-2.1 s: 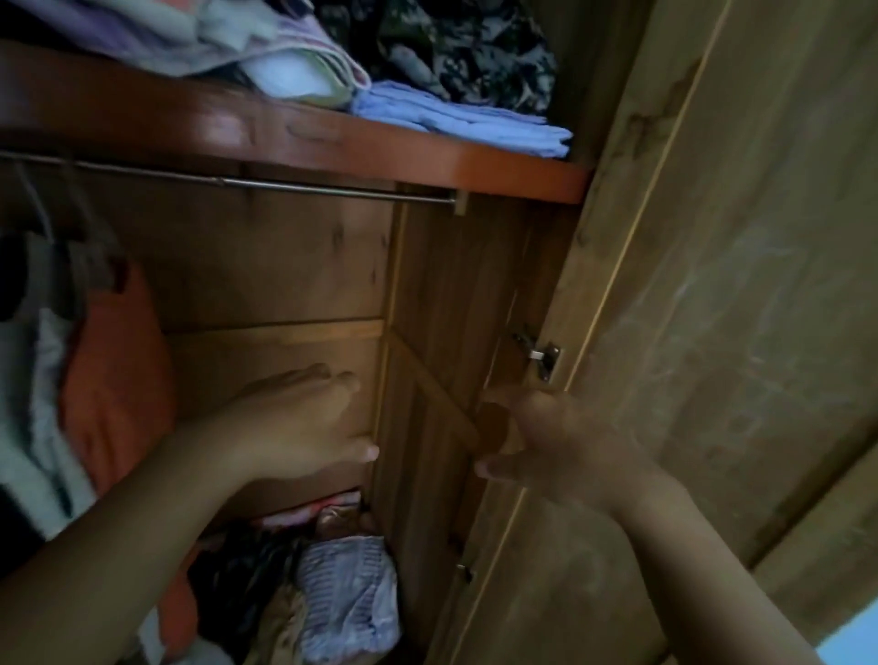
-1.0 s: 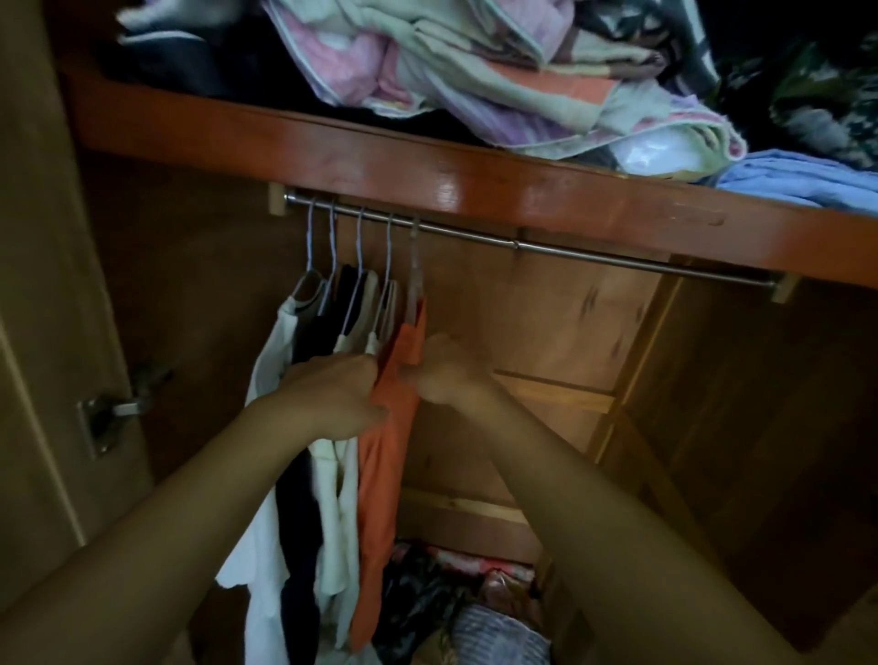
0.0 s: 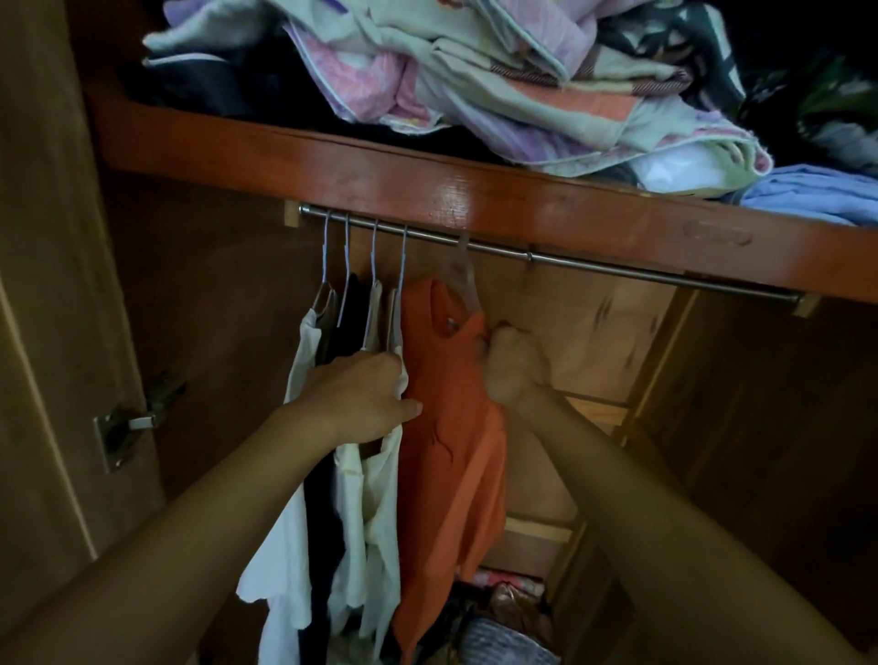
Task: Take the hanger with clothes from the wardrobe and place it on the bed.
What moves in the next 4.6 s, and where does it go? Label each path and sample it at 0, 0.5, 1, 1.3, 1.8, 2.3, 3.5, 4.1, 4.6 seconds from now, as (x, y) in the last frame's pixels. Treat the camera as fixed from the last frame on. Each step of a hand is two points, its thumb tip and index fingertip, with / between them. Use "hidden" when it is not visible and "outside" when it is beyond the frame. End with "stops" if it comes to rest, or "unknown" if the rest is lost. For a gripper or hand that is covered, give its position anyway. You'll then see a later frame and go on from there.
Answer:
orange T-shirt on clear hanger: (446, 446) (486, 493) (614, 645) outside hidden hidden hidden hidden hidden
left hand: (424, 400)/(397, 394) (461, 405)/(454, 347) (555, 437)/(554, 382) (668, 518)/(681, 518) outside unknown
right hand: (483, 338)/(492, 349) (556, 406)/(570, 408) (778, 563)/(789, 564) outside unknown

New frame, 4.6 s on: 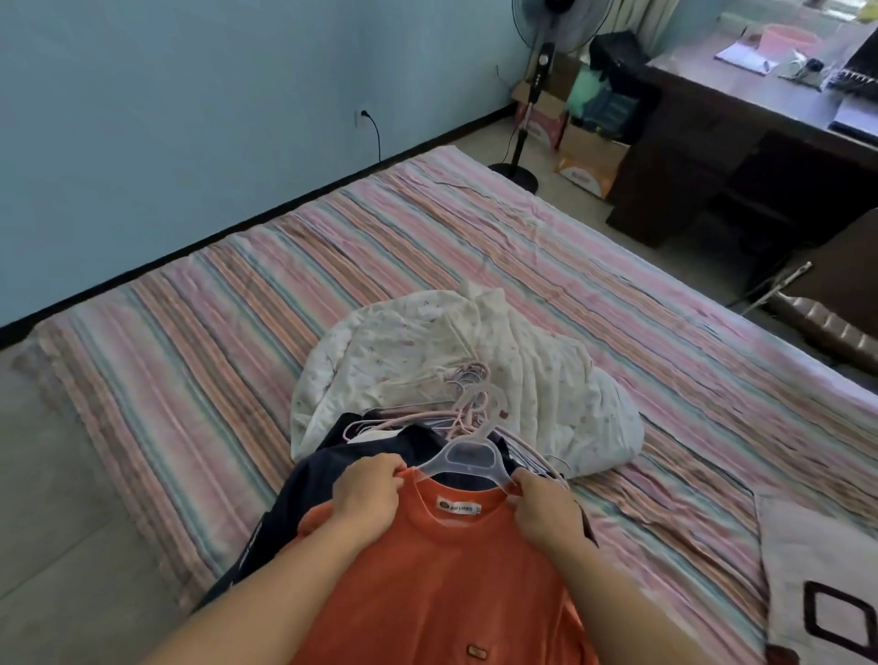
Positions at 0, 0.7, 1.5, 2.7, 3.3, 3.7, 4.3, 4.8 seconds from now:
orange T-shirt on clear hanger: (446, 603) (442, 592) outside stops
left hand: (402, 473)/(408, 465) (413, 507)/(408, 447) unknown
right hand: (510, 491)/(512, 491) (489, 491)/(492, 477) unknown

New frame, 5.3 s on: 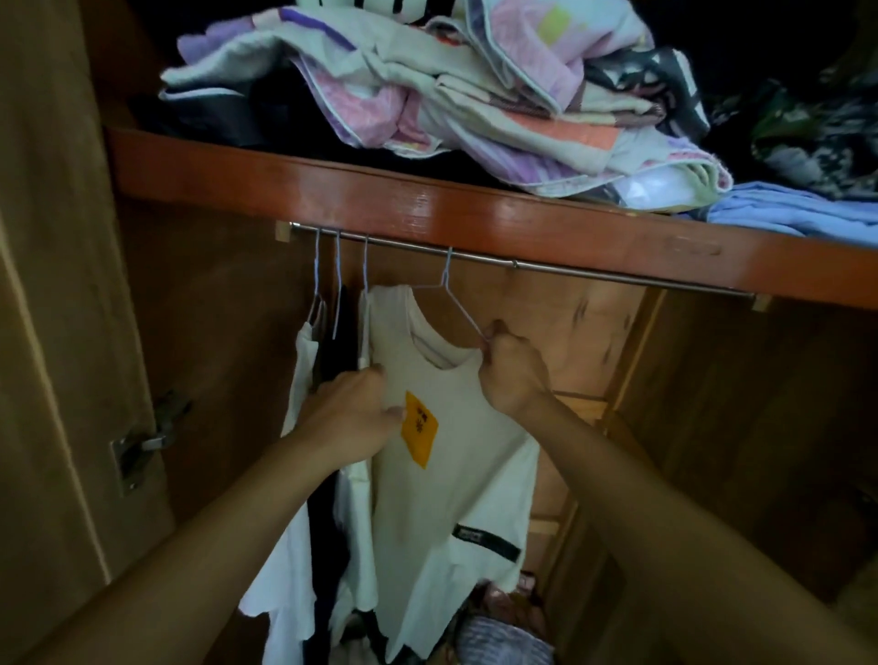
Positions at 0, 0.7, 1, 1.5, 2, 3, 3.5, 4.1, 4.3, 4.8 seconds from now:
cream T-shirt with yellow patch on hanger: (446, 466) (582, 613) outside outside hidden hidden hidden hidden hidden hidden
left hand: (405, 401)/(385, 384) (515, 434)/(504, 389) (651, 491)/(661, 477) outside unknown
right hand: (492, 353)/(486, 341) (694, 490)/(682, 473) outside unknown

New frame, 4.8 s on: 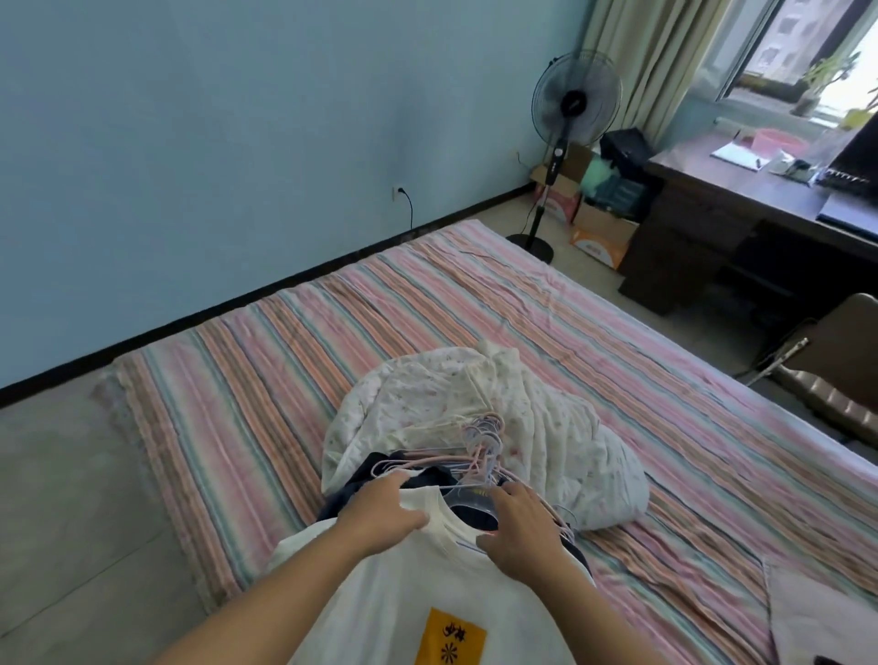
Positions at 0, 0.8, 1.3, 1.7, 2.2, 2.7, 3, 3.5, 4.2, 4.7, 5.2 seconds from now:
left hand: (428, 513)/(409, 467) outside unknown

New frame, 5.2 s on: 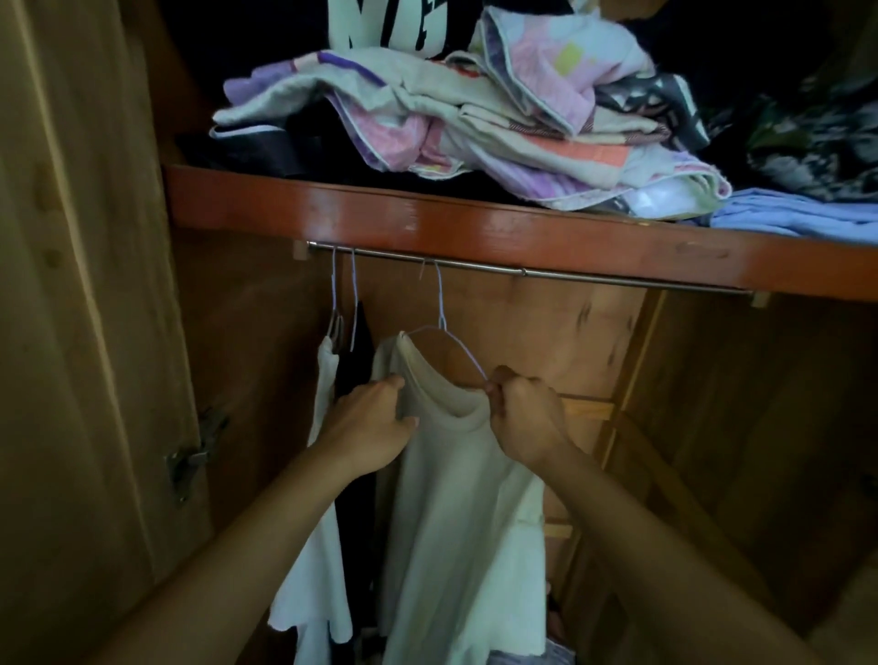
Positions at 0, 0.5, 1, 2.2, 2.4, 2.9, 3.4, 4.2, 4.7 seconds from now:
pale yellow T-shirt on hanger: (460, 521) (557, 616) outside hidden hidden hidden hidden hidden hidden
left hand: (419, 411)/(408, 382) (467, 437)/(457, 382) (814, 527)/(797, 547) unknown
right hand: (490, 383)/(490, 387) (668, 492)/(658, 480) outside unknown

